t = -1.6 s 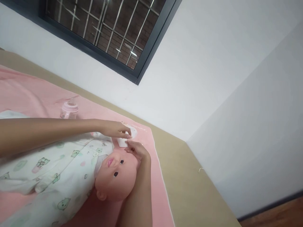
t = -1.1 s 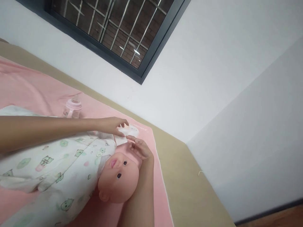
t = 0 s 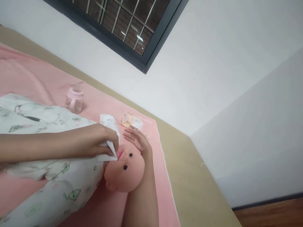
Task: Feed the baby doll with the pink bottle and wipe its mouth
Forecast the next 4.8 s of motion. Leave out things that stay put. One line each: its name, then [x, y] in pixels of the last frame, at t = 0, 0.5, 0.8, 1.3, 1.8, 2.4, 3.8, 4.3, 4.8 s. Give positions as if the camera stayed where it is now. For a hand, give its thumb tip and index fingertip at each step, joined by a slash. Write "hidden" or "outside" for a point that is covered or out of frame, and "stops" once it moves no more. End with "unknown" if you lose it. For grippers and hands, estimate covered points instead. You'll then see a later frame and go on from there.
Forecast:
folded white wipe: [108, 153] [109, 149] [113, 146] [116, 146] [113, 154] [117, 149] [111, 147] [114, 148] [116, 150]
left hand: [110, 152]/[114, 156] [106, 144]/[113, 153] [111, 144]/[117, 151] [109, 142]/[121, 150] [107, 145]/[119, 160] [111, 142]/[122, 153] [105, 143]/[115, 154] [108, 141]/[120, 153] [111, 145]/[120, 158]

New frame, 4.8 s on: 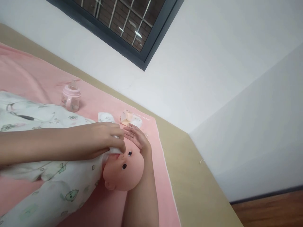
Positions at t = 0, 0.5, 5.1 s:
folded white wipe: [115, 149] [120, 133] [124, 132]
left hand: [110, 144]/[119, 157] [118, 131]/[129, 132] [71, 102]/[78, 94]
right hand: [131, 128]/[129, 125] [137, 127]/[133, 124] [207, 141]/[191, 142]

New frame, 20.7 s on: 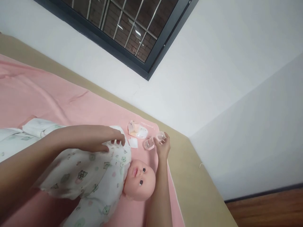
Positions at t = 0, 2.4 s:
pink baby bottle: [152, 142] [92, 119]
clear bottle cap: [161, 136] [149, 146]
left hand: [105, 147]/[120, 147] [86, 125]/[91, 113]
right hand: [155, 139]/[163, 133] [146, 148]/[154, 141]

